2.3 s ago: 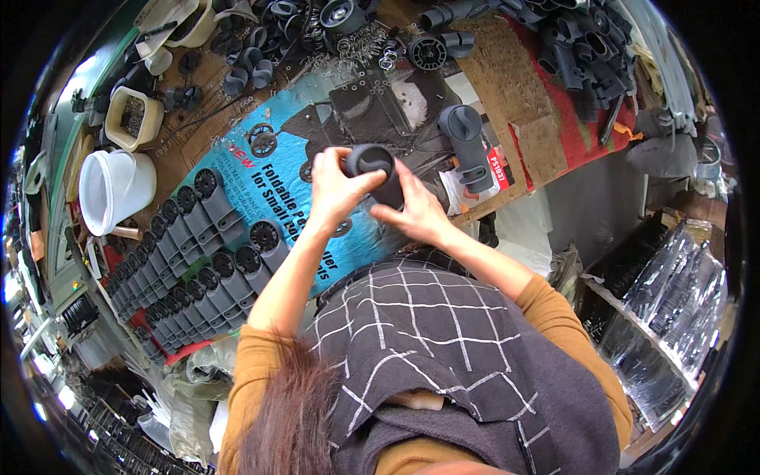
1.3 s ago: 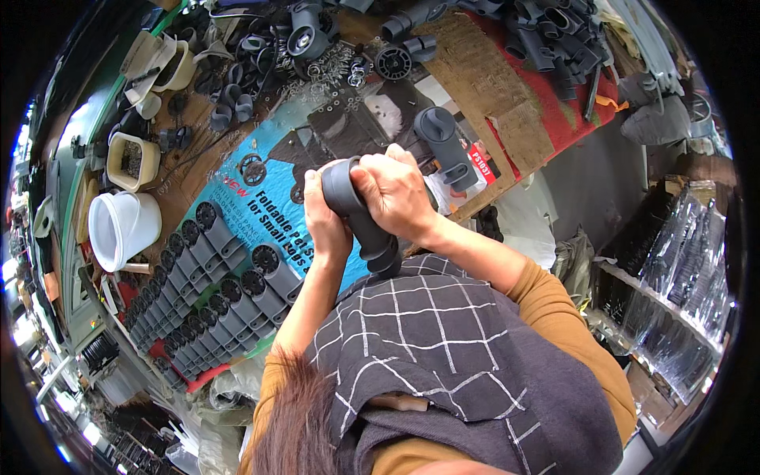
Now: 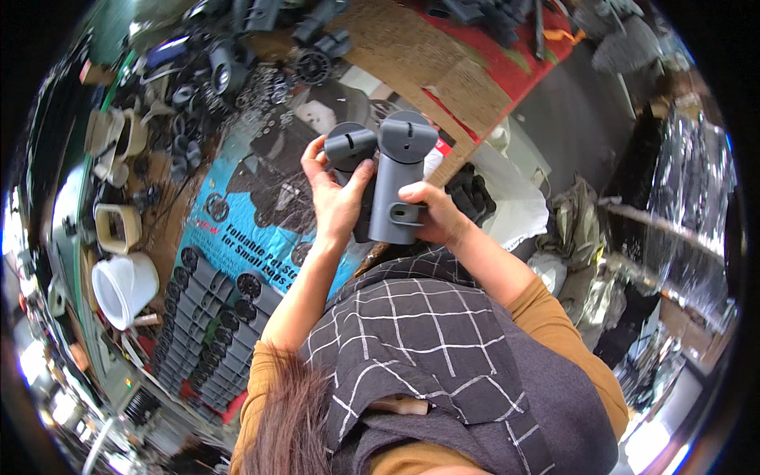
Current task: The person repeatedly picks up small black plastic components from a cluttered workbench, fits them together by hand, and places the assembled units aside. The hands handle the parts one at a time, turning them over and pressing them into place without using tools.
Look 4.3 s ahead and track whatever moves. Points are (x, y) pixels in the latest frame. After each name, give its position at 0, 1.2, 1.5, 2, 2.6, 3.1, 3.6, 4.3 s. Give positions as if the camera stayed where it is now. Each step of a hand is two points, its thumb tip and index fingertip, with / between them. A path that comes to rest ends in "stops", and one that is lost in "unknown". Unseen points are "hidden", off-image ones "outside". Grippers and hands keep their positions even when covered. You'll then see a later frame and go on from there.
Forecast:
dark gray plastic joint with round head: hidden outside (340, 113) (332, 217) (319, 224) (327, 220) (343, 226) (280, 203)
round black ridged cap: hidden hidden hidden hidden (300, 187) (311, 196) (315, 208) (266, 176)
left hand: (370, 165)/(329, 137) (277, 198)/(281, 192) (271, 153)/(276, 143) (311, 193)/(302, 183) (286, 197)/(284, 195) (311, 207)/(299, 196) (324, 226)/(319, 205) (231, 191)/(258, 172)
right hand: (408, 186)/(384, 169) (441, 16)/outside (368, 115)/(359, 123) (239, 108)/(248, 95) (307, 176)/(317, 176) (317, 193)/(318, 178) (327, 211)/(326, 197) (286, 229)/(291, 207)

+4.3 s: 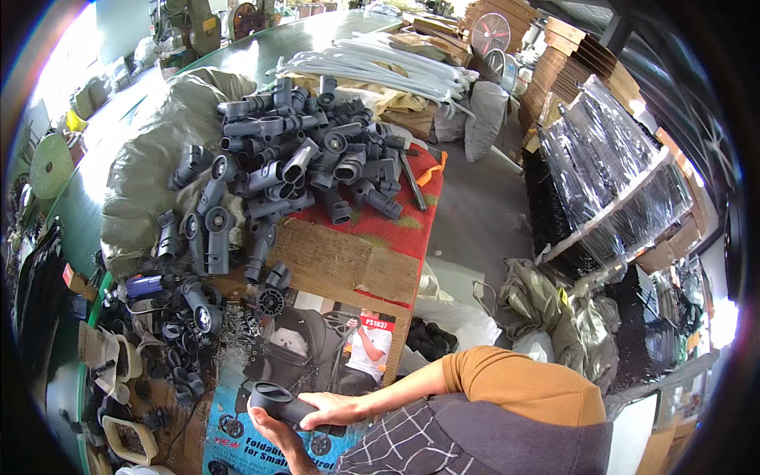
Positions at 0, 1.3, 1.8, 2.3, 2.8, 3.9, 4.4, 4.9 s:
dark gray plastic joint with round head: (291, 410) (311, 396) (351, 325) stops
round black ridged cap: (272, 393) (300, 388) (318, 350) (333, 317) stops
dark gray plastic joint with round head: (260, 249) (260, 249) (260, 249) (266, 252) (322, 405) (325, 411) (340, 421) (338, 421)
round black ridged cap: hidden hidden hidden hidden hidden (306, 394) (317, 409) (316, 410)
left hand: (247, 410)/(259, 391) (268, 397)/(285, 380) (287, 408)/(289, 403) (274, 398)/(272, 393) (253, 392)/(240, 388) (304, 402)/(291, 399) (321, 421)/(307, 407) (328, 421)/(310, 408)
right hand: (302, 427)/(297, 412) (336, 417)/(308, 376) (319, 307)/(323, 273) (262, 250)/(273, 253) (331, 417)/(321, 387) (311, 390)/(311, 377) (323, 411)/(322, 401) (315, 410)/(317, 399)

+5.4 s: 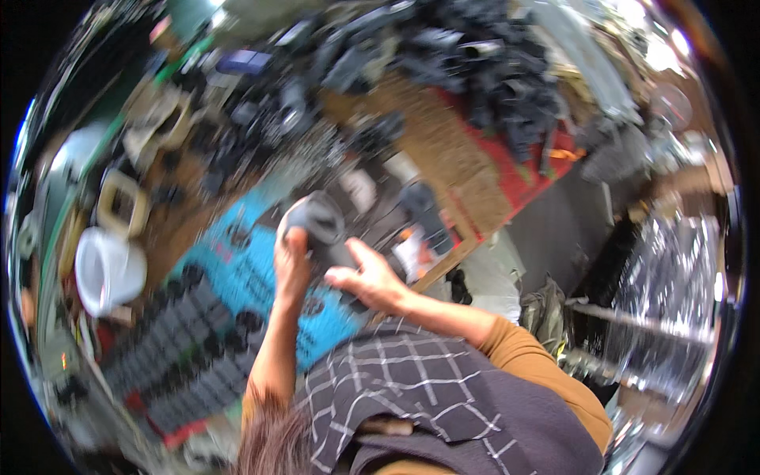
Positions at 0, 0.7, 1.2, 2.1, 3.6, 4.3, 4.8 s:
dark gray plastic joint with round head: (425, 215) (425, 215) (425, 215) (415, 237) hidden hidden hidden
dark gray plastic joint with round head: (329, 241) (340, 284) (347, 270) (353, 267) hidden hidden hidden
round black ridged cap: (323, 218) (331, 253) (340, 249) hidden hidden hidden hidden
dark gray plastic joint with round head: (350, 64) (350, 64) (350, 64) (350, 64) (350, 64) (350, 64) (333, 187)
left hand: (281, 240)/(302, 212) (277, 249)/(316, 239) (290, 242)/(326, 233) (364, 254)/(327, 219) (336, 260)/(331, 246) (304, 258)/(300, 248) (291, 215)/(285, 204)
right hand: (332, 278)/(337, 250) (335, 275)/(351, 248) (345, 281)/(361, 248) (418, 246)/(401, 229) (465, 332)/(477, 321) (367, 94)/(372, 98) (336, 182)/(335, 176)

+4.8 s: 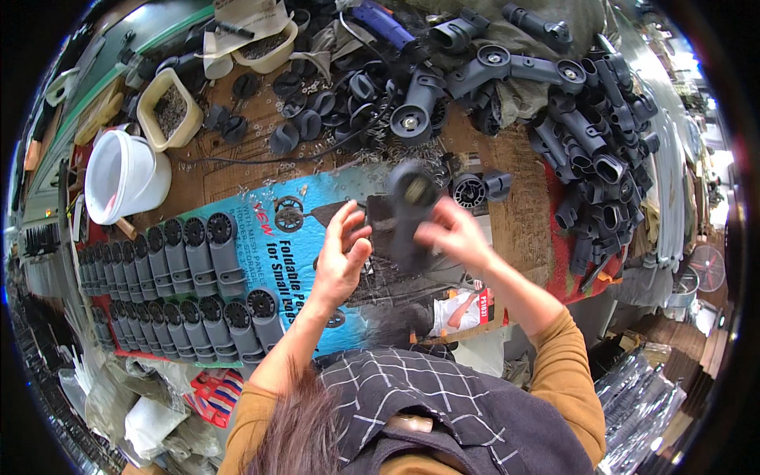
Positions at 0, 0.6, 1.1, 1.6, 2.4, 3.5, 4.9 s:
dark gray plastic joint with round head: (412, 216) (390, 309) (390, 309) (382, 307) (382, 312) (379, 295) (384, 334)
round black ridged cap: hidden (353, 143) (382, 292) (377, 282) (380, 288) (384, 274) (359, 293)
left hand: (364, 237)/(358, 212) (370, 259)/(369, 243) (373, 293)/(373, 275) (369, 287)/(361, 264) (372, 296)/(370, 272) (369, 280)/(363, 254) (373, 290)/(365, 264)
right hand: (422, 221)/(422, 209) (378, 151)/(373, 141) (393, 284)/(400, 281) (384, 283)/(390, 270) (384, 290)/(386, 271) (367, 322)/(383, 291) (384, 341)/(365, 324)

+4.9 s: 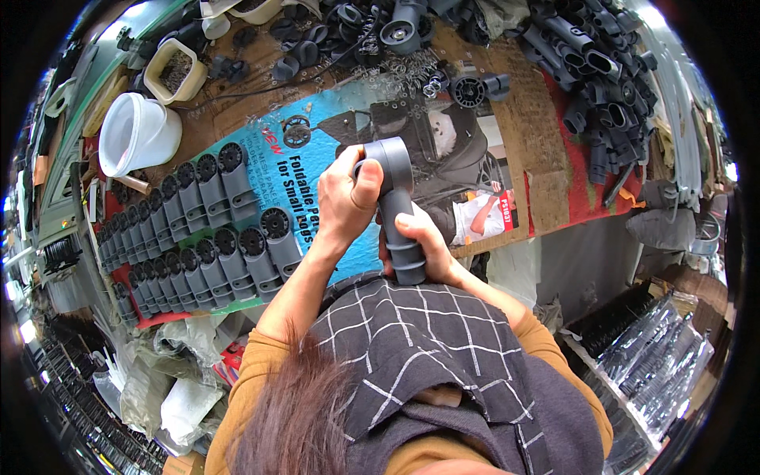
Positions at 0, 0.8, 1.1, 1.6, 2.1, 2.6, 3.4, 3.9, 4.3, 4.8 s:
dark gray plastic joint with round head: (397, 207) (396, 219) (387, 193) (491, 190) stops
round black ridged cap: (366, 166) (405, 181) (387, 170) (497, 171) stops
dark gray plastic joint with round head: (403, 26) (403, 26) (403, 26) (403, 26) (403, 26) (403, 57) (397, 210) (397, 210) (396, 207) (396, 221)
round black ridged cap: hidden hidden hidden hidden hidden (302, 49) (311, 55) (395, 186) (395, 177) (394, 191)
left hand: (379, 159)/(372, 153) (347, 155)/(388, 156) (338, 148)/(375, 146) (374, 160)/(388, 164) (343, 164)/(349, 163) (388, 93)/(371, 90) (366, 146)/(356, 130) (383, 190)/(374, 185) (385, 184)/(379, 164) (384, 199)/(380, 179)
right hand: (399, 218)/(379, 214) (388, 191)/(408, 183) (383, 227)/(411, 162) (472, 197)/(513, 184) (425, 40)/(454, 33) (414, 66)/(434, 56) (328, 60)/(335, 53) (403, 186)/(418, 194) (402, 178)/(406, 166) (401, 196)/(403, 182)

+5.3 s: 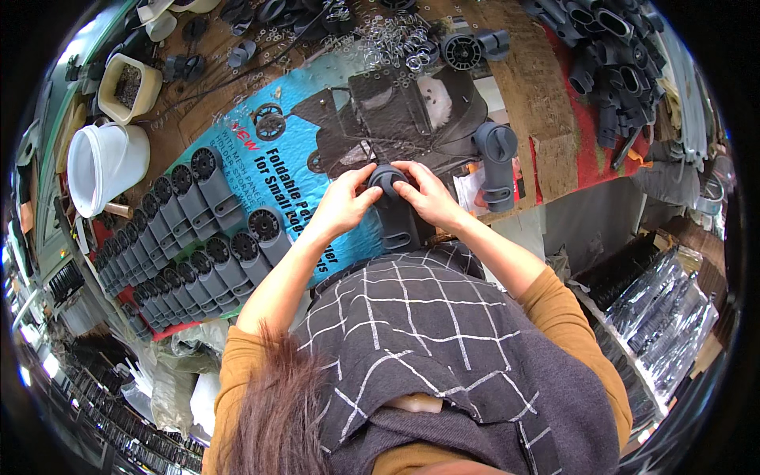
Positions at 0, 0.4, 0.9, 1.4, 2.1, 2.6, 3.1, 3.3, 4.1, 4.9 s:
dark gray plastic joint with round head: (496, 165) (496, 165) (496, 165) (496, 165) (496, 165) (496, 165) (496, 165) (496, 165) (509, 241) hidden
dark gray plastic joint with round head: (394, 209) (394, 211) (393, 212) (396, 211) (381, 193) (400, 215) (409, 190) (429, 197) (491, 208) hidden
round black ridged cap: (387, 180) (386, 184) (387, 185) (387, 183) (384, 159) (409, 177) (418, 167) hidden hidden hidden
left hand: (378, 192)/(370, 167) (378, 195)/(378, 168) (375, 197)/(378, 171) (387, 205)/(374, 175) (306, 137)/(368, 139) (341, 145)/(389, 144) (351, 129)/(393, 137) (419, 173)/(400, 126) (479, 196)/(472, 153) (380, 179)/(378, 162)
right hand: (394, 186)/(394, 164) (395, 188)/(392, 167) (394, 190)/(392, 169) (388, 182)/(394, 169) (376, 232)/(385, 198) (397, 182)/(417, 174) (399, 225)/(431, 173) (419, 216)/(418, 192) (511, 253)/(494, 221) (525, 172)/(529, 165)

